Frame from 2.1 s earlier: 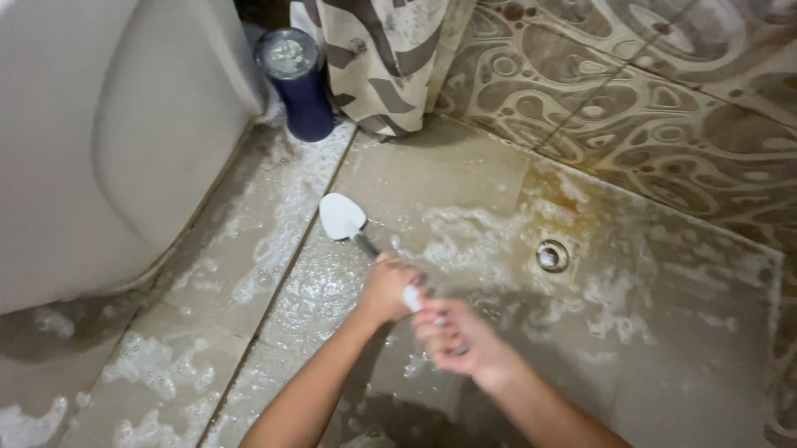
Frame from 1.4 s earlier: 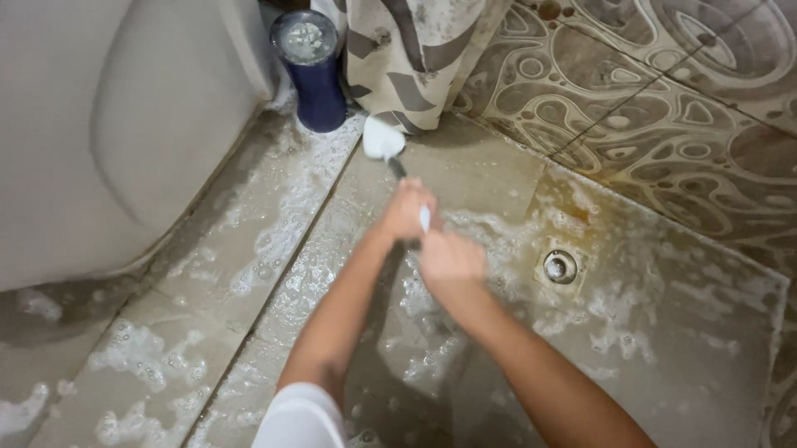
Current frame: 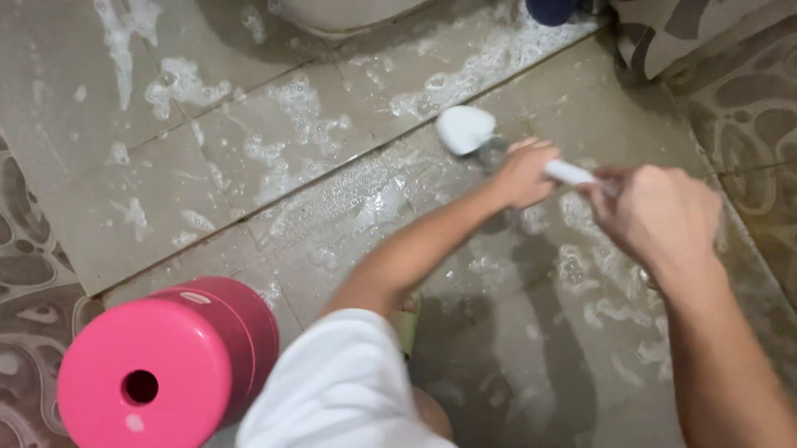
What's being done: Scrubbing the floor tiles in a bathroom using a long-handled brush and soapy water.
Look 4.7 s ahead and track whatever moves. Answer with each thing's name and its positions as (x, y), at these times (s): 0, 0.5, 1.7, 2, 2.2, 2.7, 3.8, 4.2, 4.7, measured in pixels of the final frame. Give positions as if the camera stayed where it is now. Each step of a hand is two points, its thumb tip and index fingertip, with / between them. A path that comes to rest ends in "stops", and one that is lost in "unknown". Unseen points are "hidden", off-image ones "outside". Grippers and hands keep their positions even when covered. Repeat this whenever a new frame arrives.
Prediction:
white long-handled scrub brush: (501, 151) (297, 224) (523, 64) (520, 67) (518, 8) (560, 88) (603, 359) (588, 128) (732, 395)
left hand: (557, 181)/(554, 169) (357, 233)/(354, 228) (535, 118)/(532, 113) (546, 128)/(525, 128) (547, 59)/(528, 61) (579, 150)/(572, 146) (603, 436)/(611, 422) (576, 174)/(567, 170) (707, 444)/(713, 433)
right hand: (593, 193)/(599, 184) (393, 227)/(400, 217) (583, 118)/(579, 132) (560, 109)/(573, 126) (555, 64)/(561, 84) (616, 149)/(618, 169) outside (583, 202)/(587, 188) outside

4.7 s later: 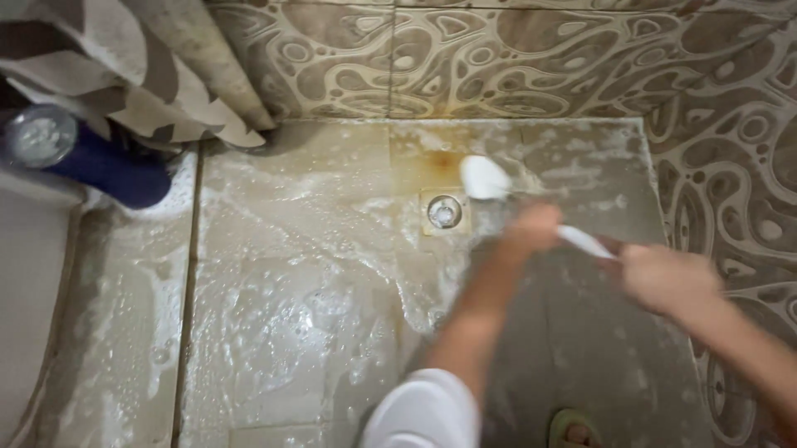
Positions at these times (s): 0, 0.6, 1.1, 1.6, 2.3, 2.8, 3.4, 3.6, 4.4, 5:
white long-handled scrub brush: (523, 204) (424, 166) (394, 151) (460, 149) (381, 272) (438, 279) (457, 278) (506, 298) (323, 371) (551, 315)
left hand: (562, 231)/(554, 223) (461, 201)/(461, 189) (434, 175)/(430, 169) (490, 172)/(492, 169) (429, 290)/(419, 285) (490, 304)/(477, 299) (499, 302)/(497, 298) (549, 326)/(540, 332) (385, 376)/(370, 375) (588, 356)/(579, 355)
right hand: (618, 265)/(619, 259) (511, 221)/(516, 226) (462, 180)/(476, 184) (552, 170)/(552, 166) (484, 306)/(507, 314) (554, 318)/(583, 342) (568, 352)/(552, 317) (635, 373)/(617, 335) (443, 401)/(428, 384) (688, 437)/(682, 396)

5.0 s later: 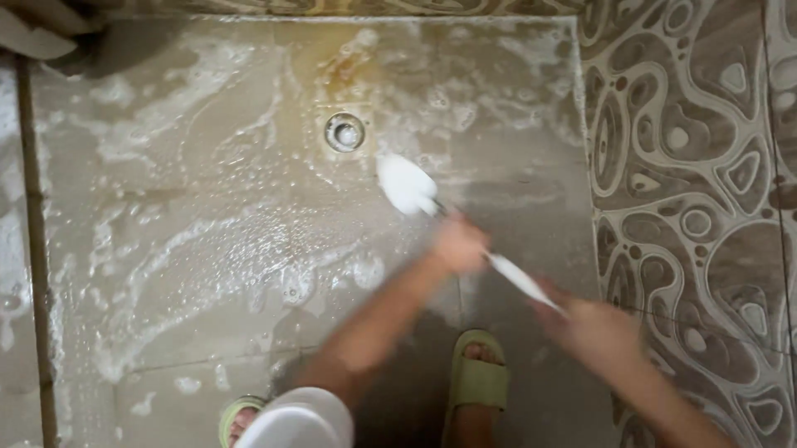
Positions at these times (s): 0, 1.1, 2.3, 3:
white long-handled scrub brush: (442, 213) (417, 177) (472, 150) (392, 166)
left hand: (478, 252)/(471, 252) (413, 217)/(403, 195) (460, 218)/(446, 235) (369, 285)/(377, 291)
right hand: (545, 313)/(548, 278) (405, 175)/(419, 167) (440, 162)/(428, 177) (352, 206)/(354, 211)

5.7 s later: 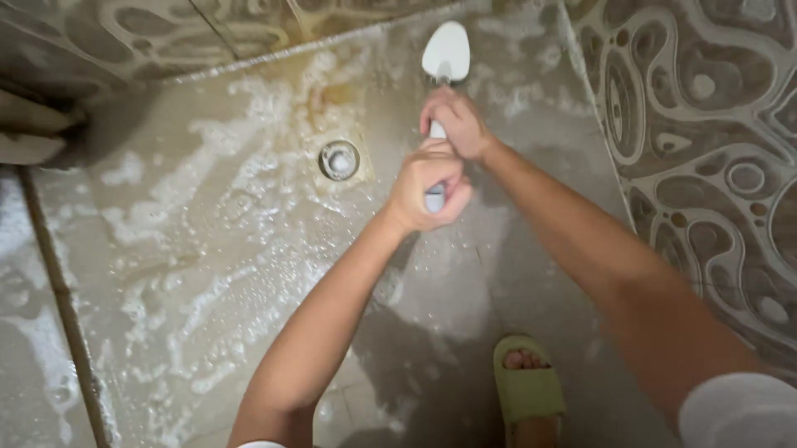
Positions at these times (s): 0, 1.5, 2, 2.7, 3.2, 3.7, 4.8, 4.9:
white long-handled scrub brush: (442, 90) (271, 88) (480, 58) (387, 83) (498, 152) (428, 175) (404, 205) (380, 122)
left hand: (461, 188)/(448, 196) (294, 197)/(295, 202) (496, 139)/(491, 143) (415, 155)/(408, 182) (501, 264)/(496, 270) (394, 299)/(391, 298) (425, 307)/(423, 291) (434, 288)/(430, 280)
right hand: (429, 122)/(428, 134) (268, 140)/(271, 142) (460, 145)/(460, 105) (351, 123)/(355, 129) (477, 181)/(470, 191) (417, 201)/(419, 190) (398, 245)/(398, 258) (387, 162)/(384, 168)

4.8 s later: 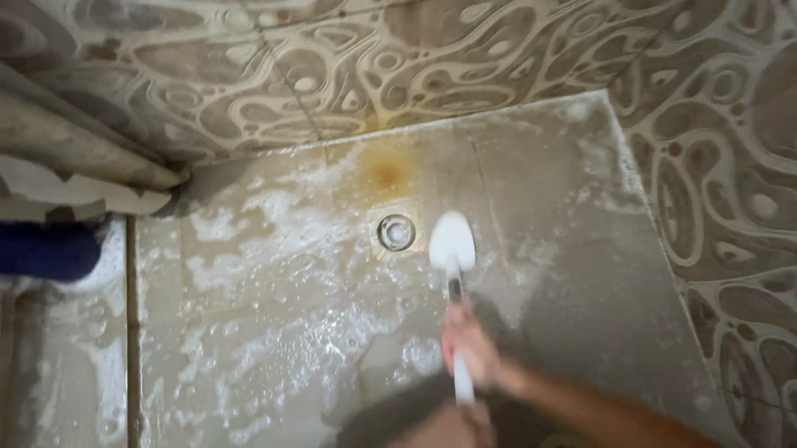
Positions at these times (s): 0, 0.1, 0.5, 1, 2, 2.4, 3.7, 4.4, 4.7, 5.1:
white long-handled scrub brush: (456, 294) (444, 221) (458, 295) (383, 254) (313, 261) (298, 255) (230, 283) (459, 192) (276, 270) (404, 176)
left hand: (466, 399)/(465, 382) (482, 384)/(479, 375) outside (443, 406)/(418, 404) (324, 371)/(314, 389) (254, 338)/(260, 360) (167, 407)/(177, 424) (415, 245)/(418, 245) (232, 365)/(244, 382) (387, 234)/(377, 225)
right hand: (450, 335)/(448, 347) (446, 255)/(443, 260) (461, 334)/(460, 352) (386, 281)/(389, 298) (318, 265)/(320, 287) (279, 269)/(279, 281) (201, 324)/(214, 332) (440, 192)/(443, 190) (252, 292)/(262, 293) (387, 181)/(390, 185)

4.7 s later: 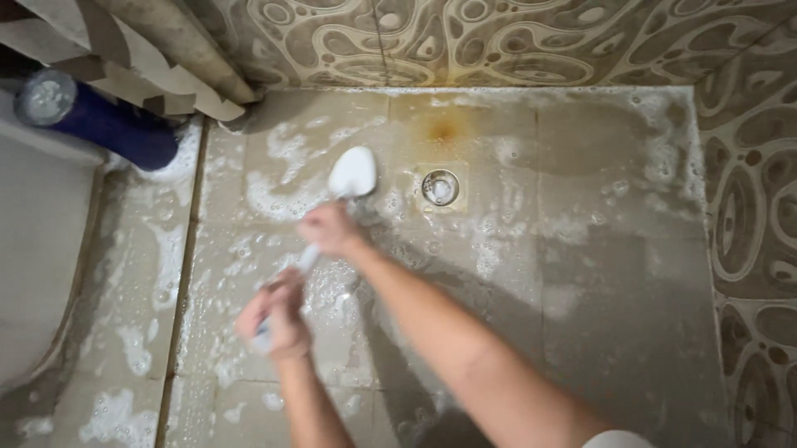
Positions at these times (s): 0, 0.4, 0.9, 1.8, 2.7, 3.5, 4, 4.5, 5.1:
white long-handled scrub brush: (337, 207) (477, 139) (630, 269) (722, 171) (361, 157) (533, 128) (420, 120) (568, 158) outside
left hand: (294, 282)/(301, 300) (459, 189)/(451, 179) (621, 418)/(625, 415) (735, 299)/(716, 285) (406, 235)/(403, 258) (533, 203)/(531, 205) (427, 182)/(429, 198) (608, 250)/(587, 248) (567, 37)/(518, 39)
right hand: (306, 226)/(313, 229) (451, 145)/(453, 150) (611, 287)/(608, 300) (699, 179)/(689, 203) (334, 182)/(340, 193) (529, 133)/(524, 136) (398, 132)/(403, 142) (577, 175)/(588, 204) (535, 85)/(522, 103)

